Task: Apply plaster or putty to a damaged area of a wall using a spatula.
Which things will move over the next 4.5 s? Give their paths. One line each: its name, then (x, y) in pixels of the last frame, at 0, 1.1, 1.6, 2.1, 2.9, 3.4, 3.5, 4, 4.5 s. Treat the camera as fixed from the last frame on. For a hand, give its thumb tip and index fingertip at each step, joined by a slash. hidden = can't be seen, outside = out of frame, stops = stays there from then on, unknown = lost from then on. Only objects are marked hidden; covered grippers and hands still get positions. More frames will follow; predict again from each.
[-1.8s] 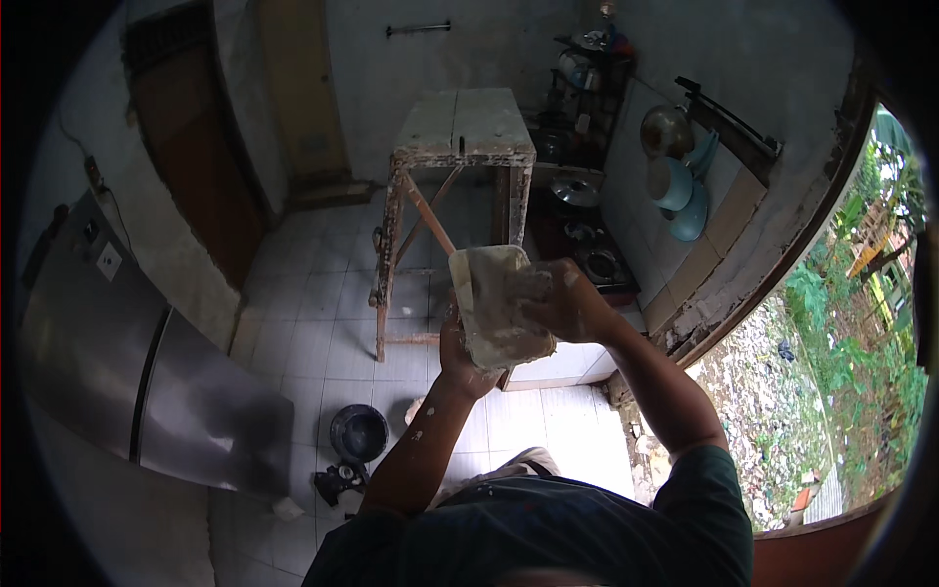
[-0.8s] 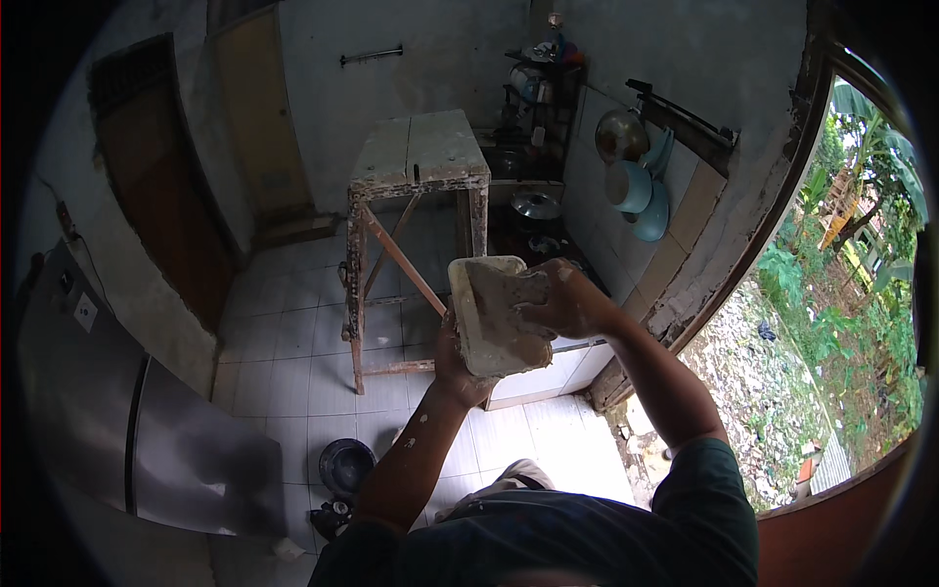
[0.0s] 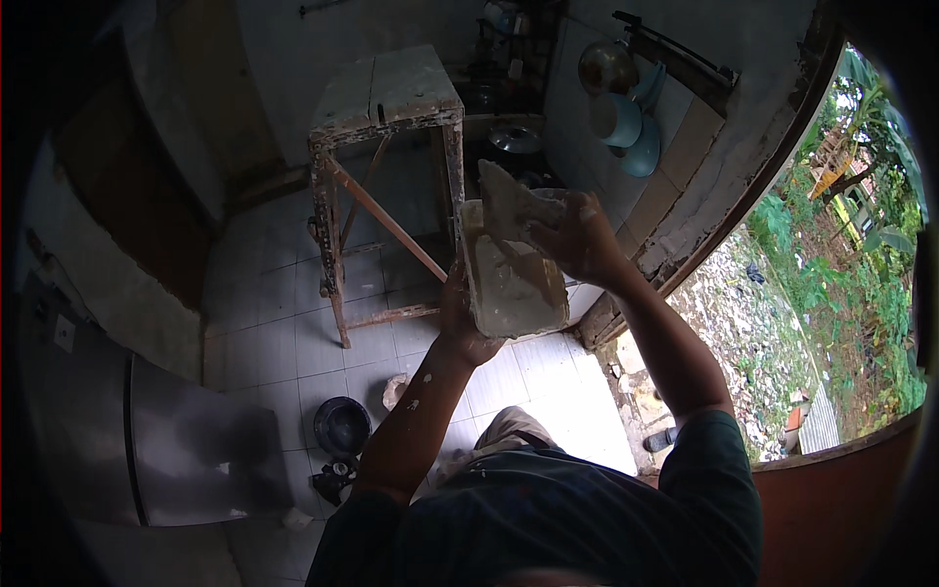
white rectangular plastic tub: (512, 273) (566, 225) (603, 207) (633, 191) (663, 193) (681, 187) (680, 185) (682, 186) (678, 198)
plaster-covered putty spatula: (514, 205) (586, 189) (625, 173) (630, 195) (656, 176) (705, 183) (699, 181) (698, 213) (696, 200)
left hand: (460, 250)/(504, 235) (533, 205)/(570, 204) (576, 190)/(607, 190) (611, 178)/(636, 189) (637, 190)/(656, 195) (667, 166)/(689, 182) (668, 165)/(690, 182) (671, 173)/(692, 191) (666, 175)/(689, 197)
right hand: (529, 225)/(528, 203) (597, 203)/(589, 187) (637, 187)/(630, 177) (645, 209)/(637, 196) (670, 191)/(665, 184) (707, 193)/(707, 185) (706, 191)/(704, 183) (697, 218)/(699, 223) (687, 204)/(691, 212)

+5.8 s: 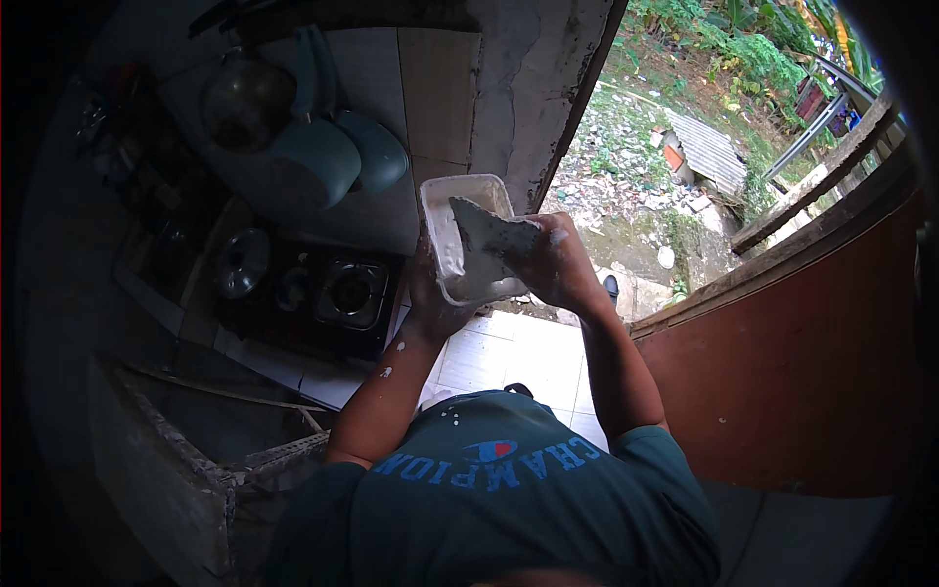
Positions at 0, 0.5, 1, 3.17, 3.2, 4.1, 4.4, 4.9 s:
white rectangular plastic tub: (467, 241) (470, 243) (483, 242) (472, 236) (467, 238) (473, 229) (486, 227) (480, 215)
plaster-covered putty spatula: (490, 241) (493, 215) (495, 174) (469, 228) (468, 224) (475, 222) (493, 240) (514, 196)
left hand: (427, 245)/(479, 209) (446, 255)/(478, 221) (441, 234)/(491, 220) (455, 222)/(497, 217) (450, 222)/(494, 218) (450, 213)/(487, 213) (456, 211)/(493, 211) (474, 218)/(488, 195)
right hand: (502, 250)/(496, 235) (504, 227)/(507, 224) (508, 189)/(499, 179) (478, 234)/(492, 223) (480, 233)/(494, 222) (481, 231)/(494, 223) (494, 221)/(496, 221) (523, 208)/(519, 199)

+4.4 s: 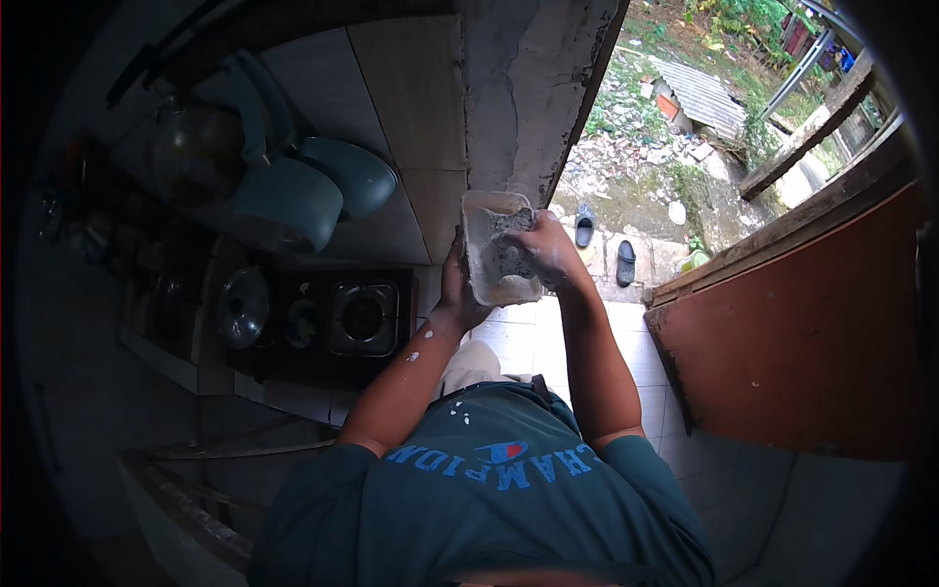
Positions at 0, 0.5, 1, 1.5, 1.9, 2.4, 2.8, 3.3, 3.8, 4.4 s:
white rectangular plastic tub: (499, 247) (491, 240) (497, 224) (501, 239) (485, 236) (475, 230) (470, 227) (488, 221) (470, 212) (442, 208)
plaster-covered putty spatula: (508, 255) (527, 210) (492, 242) (487, 202) (488, 239) (478, 260) (466, 241) (494, 175) (488, 180) (461, 216)
left hand: (461, 234)/(503, 226) (485, 247)/(495, 211) (479, 235)/(504, 214) (464, 227)/(499, 221) (444, 240)/(485, 225) (440, 245)/(479, 227) (428, 235)/(476, 220) (441, 209)/(487, 194) (428, 208)/(464, 186) (405, 201)/(442, 185)
right hand: (505, 235)/(507, 232) (540, 223)/(532, 210) (511, 250)/(498, 237) (514, 224)/(492, 205) (512, 235)/(501, 224) (503, 254)/(484, 246) (494, 246)/(477, 235) (523, 180)/(507, 168) (501, 187)/(494, 178) (483, 211)/(482, 206)

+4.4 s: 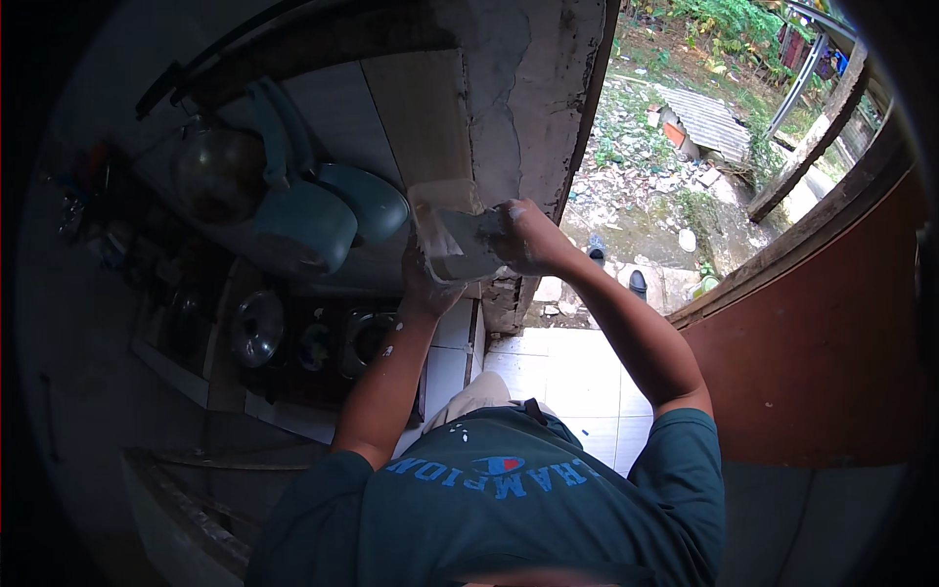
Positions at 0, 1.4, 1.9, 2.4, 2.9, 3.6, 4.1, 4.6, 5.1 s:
white rectangular plastic tub: (453, 232) (483, 259) (492, 235) (427, 258) (425, 279) (424, 282) (399, 290) (405, 288) (413, 293)
plaster-covered putty spatula: (471, 239) (518, 219) (553, 153) (531, 109) (534, 172) (534, 192) (488, 192) (512, 183) (532, 262)
left hand: (418, 225)/(454, 210) (453, 250)/(486, 230) (451, 236)/(485, 212) (406, 279)/(426, 245) (386, 287)/(415, 261) (385, 294)/(411, 268) (362, 306)/(392, 280) (367, 297)/(397, 272) (380, 297)/(408, 275)
right hand: (491, 235)/(490, 229) (530, 222)/(525, 219) (584, 156)/(573, 146) (535, 130)/(534, 102) (540, 195)/(538, 163) (526, 205)/(529, 171) (486, 214)/(487, 183) (496, 205)/(500, 176) (542, 258)/(541, 257)

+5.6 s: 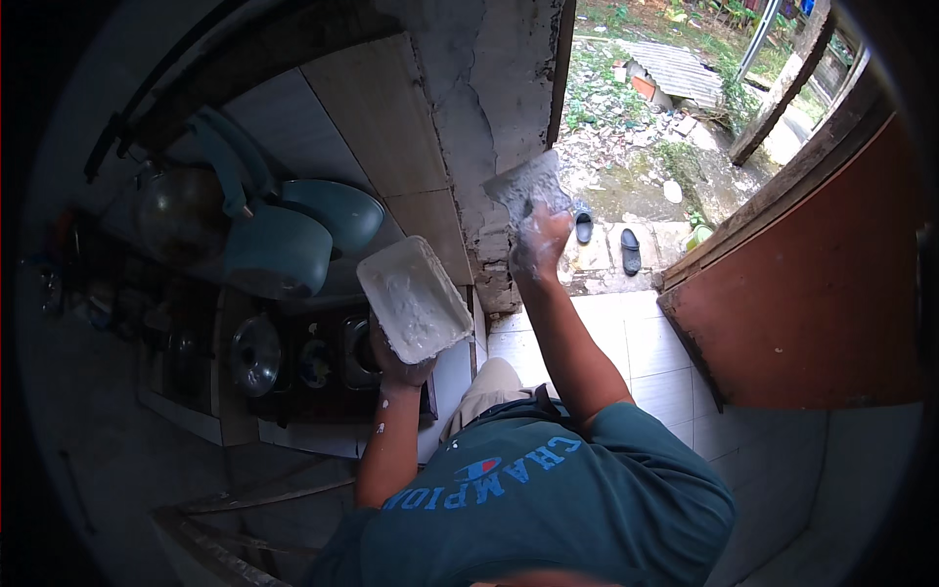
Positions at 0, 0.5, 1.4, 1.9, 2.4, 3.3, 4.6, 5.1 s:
white rectangular plastic tub: (414, 299) (415, 298) (407, 298) (420, 276) (459, 262) (503, 257) (444, 279) (437, 278)
plaster-covered putty spatula: (530, 188) (509, 203) (489, 196) (488, 208) (514, 234) (518, 250) (543, 180) (523, 225)
left hand: (376, 307)/(403, 281) (377, 306)/(406, 279) (369, 305)/(398, 280) (385, 282)/(411, 259) (414, 256)/(451, 238) (461, 239)/(503, 228) (398, 286)/(428, 264) (394, 287)/(422, 266)
right hand: (536, 197)/(534, 214) (496, 204)/(495, 212) (481, 208)/(477, 196) (493, 219)/(483, 207) (533, 247)/(522, 224) (533, 245)/(537, 240) (547, 176)/(541, 175) (519, 220)/(517, 215)

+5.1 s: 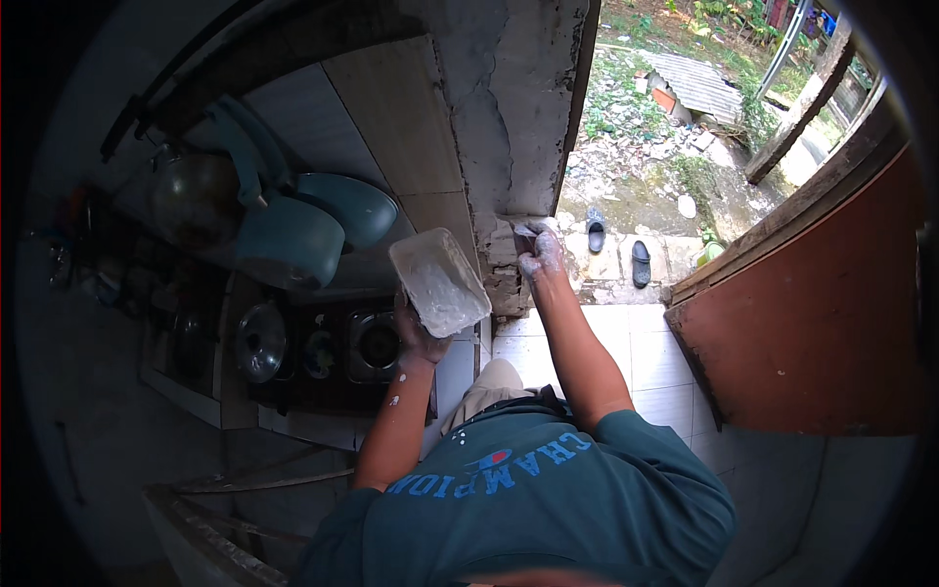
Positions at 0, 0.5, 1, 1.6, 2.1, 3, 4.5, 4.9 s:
white rectangular plastic tub: (439, 282) (430, 286) (412, 307) (412, 310) (422, 303) (406, 315) (403, 327) (443, 301)
plaster-covered putty spatula: (527, 232) (556, 179) (501, 180) (527, 196) (490, 236) (494, 244) (490, 267) (531, 262)
left hand: (396, 288)/(425, 269) (393, 290)/(422, 269) (374, 313)/(403, 290) (374, 320)/(401, 297) (385, 307)/(413, 287) (370, 325)/(395, 302) (370, 334)/(395, 313) (403, 301)/(432, 282)
right hand: (523, 226)/(522, 222) (557, 189)/(557, 183) (479, 205)/(480, 203) (513, 209)/(512, 214) (490, 253)/(489, 237) (485, 259)/(491, 238) (487, 279)/(492, 264) (541, 261)/(539, 251)

